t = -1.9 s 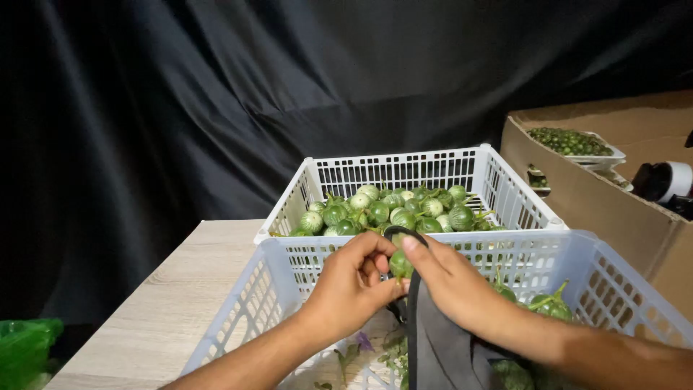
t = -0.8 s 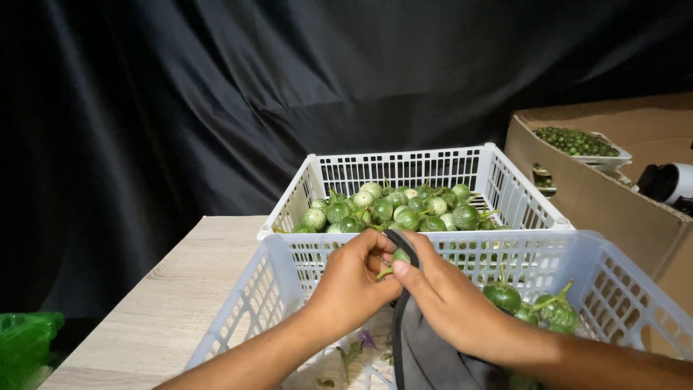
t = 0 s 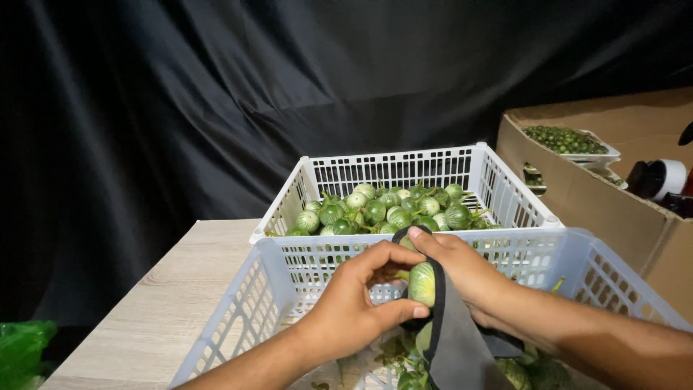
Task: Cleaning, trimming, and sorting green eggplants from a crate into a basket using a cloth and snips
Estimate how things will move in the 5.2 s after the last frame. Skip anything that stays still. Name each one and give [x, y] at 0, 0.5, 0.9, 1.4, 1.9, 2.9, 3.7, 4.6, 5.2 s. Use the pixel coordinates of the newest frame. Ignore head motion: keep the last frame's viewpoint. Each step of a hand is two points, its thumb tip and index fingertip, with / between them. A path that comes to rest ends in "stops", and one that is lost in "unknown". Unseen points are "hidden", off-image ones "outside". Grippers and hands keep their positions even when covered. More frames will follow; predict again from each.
gray cloth with black trim: [457, 336] [419, 331] [418, 354] [429, 338] [445, 335] [434, 343] [431, 341] [440, 337] [439, 342]
green eggplant with yellow patch: [422, 283] [394, 263] [391, 270] [399, 288] [407, 278] [400, 269] [398, 260] [403, 267] [352, 218]
left hand: [427, 308]/[423, 263] [394, 277]/[392, 256] [383, 291]/[378, 272] [406, 298]/[397, 287] [408, 296]/[404, 278] [397, 284]/[397, 255] [403, 270]/[388, 252] [408, 287]/[402, 247] [363, 227]/[346, 206]
right hand: [409, 230]/[410, 263] [402, 239]/[417, 229] [383, 276]/[377, 258] [395, 240]/[390, 279] [404, 231]/[406, 267] [392, 232]/[380, 253] [397, 232]/[387, 232] [410, 229]/[408, 256] [389, 238]/[404, 259]

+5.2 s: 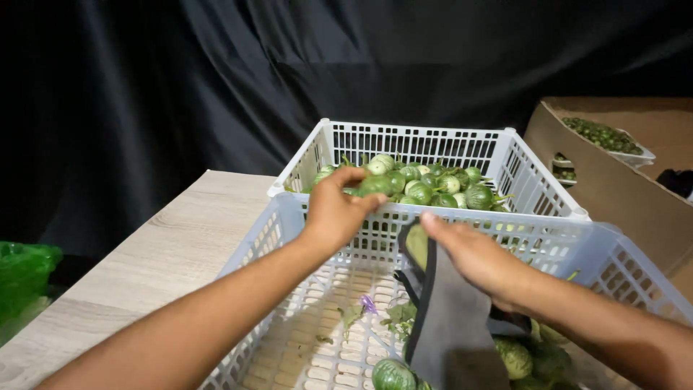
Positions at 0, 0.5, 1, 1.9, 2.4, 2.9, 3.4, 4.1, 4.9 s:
gray cloth with black trim: [453, 320] [453, 329] [474, 311] [451, 320] [451, 322] [446, 321] [457, 316] [452, 297] [451, 316]
green eggplant with yellow patch: [375, 187] [352, 183] [371, 195] stops
round green striped eggplant: [393, 376] [393, 376] [390, 380] [406, 239] [408, 240] [408, 234] [426, 250] [430, 221] [433, 248]
left hand: [386, 198]/[370, 175] [356, 189]/[343, 176] [393, 378]/[376, 361] [418, 262]/[402, 233] [420, 259]/[397, 238] [422, 255]/[410, 234] [427, 277]/[424, 242] [430, 234]/[412, 214] [436, 270]/[444, 224]
right hand: [418, 211]/[424, 235] [402, 248]/[388, 269] [423, 224]/[452, 260] [426, 223]/[415, 217] [419, 225]/[404, 207] [421, 216]/[409, 195] [432, 208]/[412, 229] [461, 176]/[428, 182] [442, 201]/[414, 222]

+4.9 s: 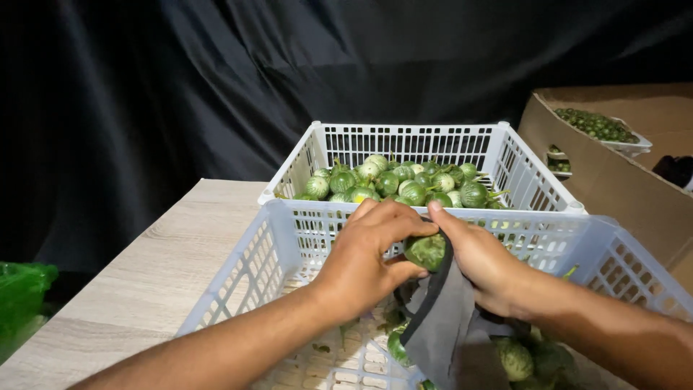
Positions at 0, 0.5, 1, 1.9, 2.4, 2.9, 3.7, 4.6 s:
gray cloth with black trim: [446, 320] [445, 327] [460, 324] [441, 333] [461, 325] [443, 334] [441, 322] [453, 319]
round green striped eggplant: [426, 250] [419, 243] [439, 257] [413, 240] [440, 261] [415, 246] [417, 236] [431, 256]
left hand: [429, 273]/[434, 226] [433, 275]/[408, 232] [438, 288]/[441, 234] [431, 271]/[406, 230] [445, 294]/[434, 238] [419, 272]/[408, 236] [417, 260]/[413, 222] [421, 281]/[434, 231]
right hand: [432, 202]/[405, 223] [425, 207]/[425, 236] [435, 198]/[439, 231] [424, 215]/[415, 228] [430, 210]/[417, 232] [417, 226]/[411, 237] [426, 212]/[433, 199] [433, 201]/[418, 234]

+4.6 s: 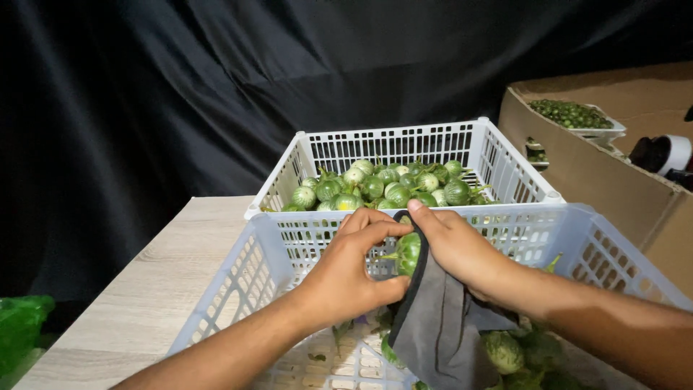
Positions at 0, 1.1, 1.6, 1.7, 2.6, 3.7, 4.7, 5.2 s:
gray cloth with black trim: [439, 314] [434, 319] [438, 322] [439, 318] [436, 320] [437, 305] [431, 328] [439, 334]
round green striped eggplant: [410, 255] [404, 249] [404, 248] [409, 250] [408, 249] [396, 241] [358, 237] [361, 236]
left hand: [403, 280]/[412, 229] [398, 270]/[416, 211] [416, 273]/[402, 240] [416, 278]/[409, 229] [417, 278]/[408, 228] [406, 259]/[399, 218] [373, 260]/[355, 224] [373, 254]/[359, 222]
right hand: [411, 200]/[400, 234] [417, 201]/[398, 222] [411, 204]/[401, 232] [405, 205]/[400, 235] [410, 202]/[398, 204] [423, 181]/[419, 176] [386, 261]/[410, 266] [393, 300]/[411, 289]

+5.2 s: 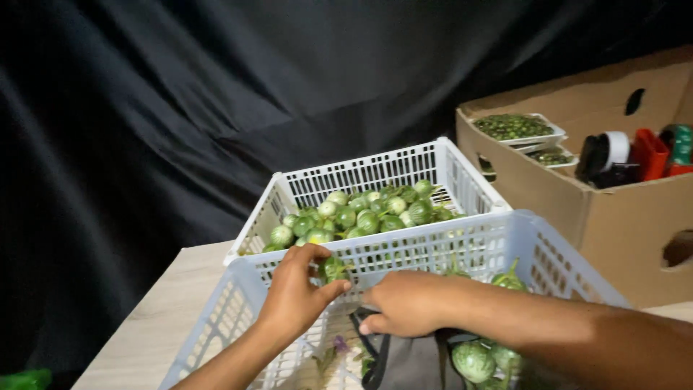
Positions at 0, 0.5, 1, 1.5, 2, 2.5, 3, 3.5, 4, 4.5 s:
gray cloth with black trim: [409, 358] [406, 362] [394, 358] [380, 351] [401, 293] [418, 337] [422, 327] [414, 323] [405, 335] [381, 328]
round green striped eggplant: [332, 270] [333, 211] [334, 208] stops
small green eggplant with long stem: hidden hidden hidden hidden hidden hidden hidden [358, 270] [373, 284] [346, 267]
left hand: [345, 286]/[329, 257] [348, 221]/[332, 199] [345, 201]/[343, 186] [343, 200]/[340, 187] [448, 253]/[442, 247] outside [350, 373]/[340, 365] [365, 276]/[357, 259] [379, 297]/[371, 273] [367, 279]/[356, 261]
right hand: [362, 330]/[381, 316] [358, 343]/[371, 326] [361, 347]/[379, 338] [374, 352]/[383, 337] [416, 305]/[417, 296] [401, 294]/[402, 290] [407, 246]/[398, 240] [393, 239]/[393, 232] [374, 265]/[380, 272] [362, 258]/[350, 247]

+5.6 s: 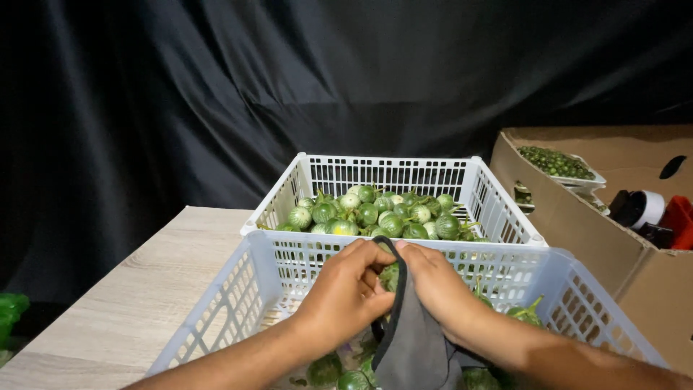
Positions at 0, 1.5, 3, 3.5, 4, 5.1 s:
small green eggplant with long stem: [391, 277] [376, 263] [380, 268] [397, 270] [383, 254] [390, 264]
left hand: [384, 294]/[392, 271] [384, 277]/[365, 262] [393, 287]/[377, 258] [388, 281]/[405, 251] [390, 269]/[381, 238] [392, 282]/[388, 250]
right hand: [400, 241]/[385, 261] [396, 250]/[378, 237] [393, 251]/[378, 255] [410, 243]/[386, 246] [410, 231]/[399, 227] [404, 238]/[388, 245]

